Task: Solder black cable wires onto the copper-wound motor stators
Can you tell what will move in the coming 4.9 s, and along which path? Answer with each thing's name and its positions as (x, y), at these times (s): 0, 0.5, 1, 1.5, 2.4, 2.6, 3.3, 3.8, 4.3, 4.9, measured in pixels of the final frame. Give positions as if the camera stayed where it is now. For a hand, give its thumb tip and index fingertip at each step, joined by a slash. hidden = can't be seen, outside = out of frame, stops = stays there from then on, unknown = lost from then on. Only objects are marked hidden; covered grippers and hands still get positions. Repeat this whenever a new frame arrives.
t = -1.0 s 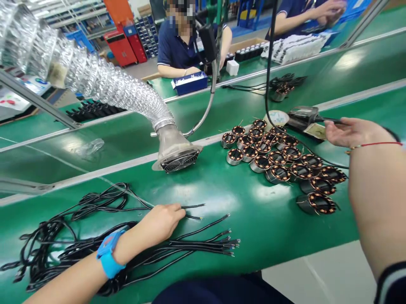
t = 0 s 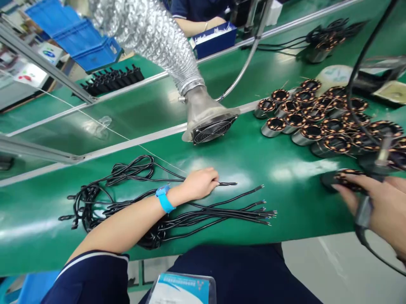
soldering iron: (370, 193) (241, 178) (237, 175) (239, 171) (252, 166) (269, 165) (251, 172) (242, 173) (260, 180) (259, 191)
copper-wound motor stator: (341, 180) (230, 173) (225, 177) (227, 176) (230, 168) stops
thin silver solder wire: (146, 152) (132, 157) (134, 151) (134, 153) (146, 151) (146, 151) (146, 151) (146, 151) (134, 158) (142, 157)
left hand: (216, 183)/(216, 186) (200, 155)/(205, 160) (218, 168)/(215, 175) (218, 172)/(216, 180) (214, 191)/(216, 188) (220, 186)/(216, 185) (218, 170)/(216, 176) (222, 180)/(219, 196) (217, 166)/(214, 170) (213, 162)/(214, 167)
right hand: (329, 183)/(339, 182) (231, 180)/(225, 175) (223, 184)/(220, 171) (223, 182)/(224, 169) (234, 176)/(235, 157) (247, 170)/(250, 154) (226, 174)/(234, 157) (222, 180)/(229, 160) (239, 175)/(243, 153) (242, 184)/(243, 176)

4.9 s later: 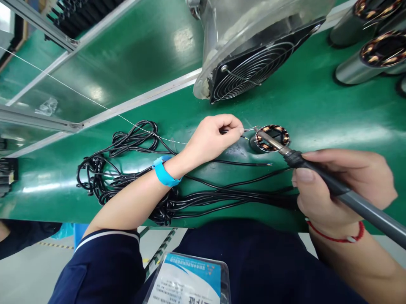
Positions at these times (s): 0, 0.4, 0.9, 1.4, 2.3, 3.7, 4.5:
soldering iron: (330, 182) (325, 182) (320, 181) (324, 180) (322, 168) (340, 208) (327, 195)
thin silver solder wire: (130, 122) (133, 122) (136, 122) (137, 121) (129, 117) (130, 129) (136, 129)
left hand: (239, 130)/(240, 137) (239, 128)/(239, 137) (239, 127)/(239, 136) (241, 126)/(240, 135) (240, 128)/(240, 135) (241, 147)/(241, 151) (241, 145)/(241, 149)
right hand: (290, 167)/(298, 155) (288, 169)/(296, 157) (285, 166)/(291, 155) (284, 168)/(303, 144) (283, 162)/(322, 133) (300, 190)/(310, 174) (286, 176)/(298, 157)

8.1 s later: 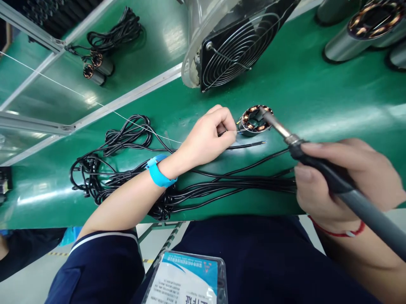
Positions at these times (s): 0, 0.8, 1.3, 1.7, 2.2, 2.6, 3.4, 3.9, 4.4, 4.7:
soldering iron: (331, 176) (309, 179) (314, 170) (322, 138) (283, 129) (288, 125) (276, 129) (276, 129) (298, 123) (305, 123)
copper-wound motor stator: (256, 120) (256, 120) (256, 120) (256, 120) (254, 119) (256, 120) (255, 130) (253, 132) (189, 102) (189, 102)
black power cable: (129, 135) (131, 136) (132, 135) (130, 134) (129, 135) (128, 134) (128, 133) (125, 132) (148, 141) (131, 135)
thin silver solder wire: (124, 117) (125, 121) (126, 121) (123, 120) (121, 118) (123, 110) (109, 123) (75, 100) stops
left hand: (228, 134)/(229, 136) (229, 129)/(227, 134) (232, 130)/(228, 134) (229, 130)/(228, 133) (230, 131)/(231, 133) (234, 133)/(239, 117) (244, 127)/(239, 131) (250, 140)/(240, 145) (161, 88)/(164, 92) (180, 135)/(180, 141)
right hand: (290, 163)/(295, 142) (277, 167)/(276, 150) (274, 160)/(285, 130) (276, 133)/(280, 93) (253, 131)/(258, 101) (256, 129)/(265, 95) (245, 137)/(251, 104) (247, 128)/(251, 103) (265, 125)/(273, 98) (273, 121)/(274, 96)

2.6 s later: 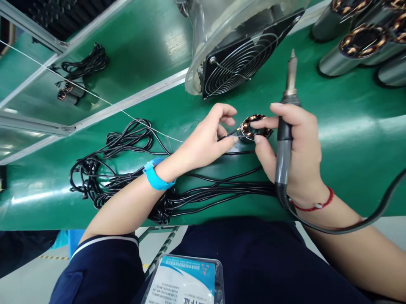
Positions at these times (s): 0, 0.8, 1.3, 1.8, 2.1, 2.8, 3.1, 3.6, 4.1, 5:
soldering iron: (285, 135) (274, 138) (274, 138) (294, 134) (300, 134) (360, 69) (291, 141) (353, 145) (353, 144) (290, 152)
copper-wound motor stator: (255, 128) (253, 138) (252, 140) (192, 109) stops
copper-wound motor stator: (352, 51) (352, 51) (352, 51) (352, 51) (352, 51) (333, 64) (261, 126) (255, 133) stops
black power cable: (131, 139) (131, 138) (128, 136) (149, 144) (134, 138) (130, 139) stops
black power cable: (235, 153) (235, 153) (235, 153) (235, 153) (235, 153) (222, 155) (221, 153) (231, 154) (236, 153) (222, 164)
thin silver solder wire: (128, 116) (114, 129) (83, 107) (83, 107) (83, 107) (83, 107) (83, 107) (83, 107) (83, 107) (112, 102)
left hand: (234, 140)/(239, 125) (244, 135)/(238, 138) (249, 147)/(240, 152) (164, 95)/(167, 98) (181, 139)/(181, 145) (227, 148)/(232, 155) (226, 159)/(227, 149) (229, 161)/(225, 157) (229, 152)/(230, 161) (236, 159)/(216, 177)
right hand: (255, 137)/(264, 107) (244, 144)/(250, 115) (246, 136)/(250, 113) (264, 134)/(271, 109) (270, 131)/(272, 108) (338, 69)/(332, 59) (271, 139)/(260, 127) (285, 140)/(305, 109) (277, 144)/(311, 103) (246, 156)/(252, 122)

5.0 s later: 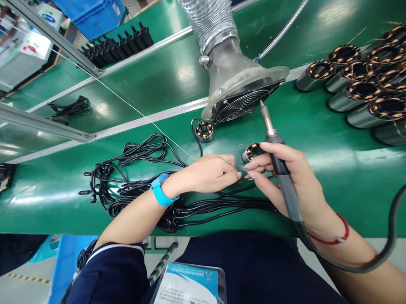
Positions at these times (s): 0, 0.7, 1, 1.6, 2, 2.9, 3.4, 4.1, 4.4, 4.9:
soldering iron: (282, 171) (289, 171) (286, 168) (305, 176) (297, 179) (295, 179) (298, 176) (297, 160) (274, 156) (268, 152)
black power cable: (232, 176) (232, 170) (232, 167) (223, 152) (221, 151) stops
thin silver solder wire: (152, 123) (136, 137) (148, 127) (145, 136) (145, 137) (150, 138) (150, 138) (147, 135) (145, 134) (143, 134)
left hand: (241, 174)/(224, 188) (256, 171)/(242, 171) (247, 168)/(243, 172) (231, 151)/(231, 155) (229, 151)/(230, 154) (231, 148)/(231, 153) (232, 149)/(232, 152) (232, 147)/(232, 150) stops
right hand: (250, 172)/(254, 147) (251, 169)/(270, 142) (245, 167)/(266, 141) (281, 168)/(286, 150) (275, 173)/(274, 162) (272, 172)/(273, 160) (275, 171)/(278, 158) (266, 155)/(271, 129) (247, 157)/(257, 132) (244, 157)/(253, 131)

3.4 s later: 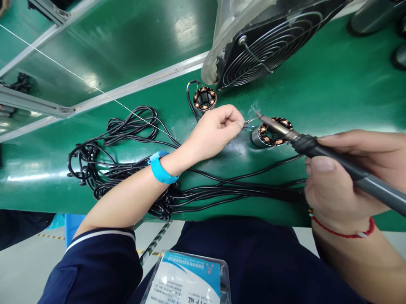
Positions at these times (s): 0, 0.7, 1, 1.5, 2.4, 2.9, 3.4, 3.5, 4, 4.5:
soldering iron: (343, 165) (363, 140) (307, 134) (298, 129) (365, 166) (351, 193) (345, 191) (345, 193) (326, 167) (311, 146)
black power cable: (225, 126) (225, 124) (226, 124) (227, 124) (232, 137) (234, 136) stops
thin silver solder wire: (127, 109) (121, 105) (118, 102) (113, 101) (121, 104) (128, 109) (129, 111) (129, 111) (127, 109) (126, 108)
left hand: (240, 125)/(240, 129) (240, 122)/(240, 127) (241, 123)/(242, 127) (243, 122)/(240, 124) (241, 137)/(242, 141) (241, 139)/(243, 142) (242, 138)/(242, 141) stops
right hand: (303, 157)/(311, 137) (296, 132)/(324, 83) (261, 136)/(286, 95) (256, 136)/(280, 94) (307, 157)/(352, 122) (306, 178)/(322, 157) (297, 177)/(314, 157) (295, 176)/(317, 158) unknown

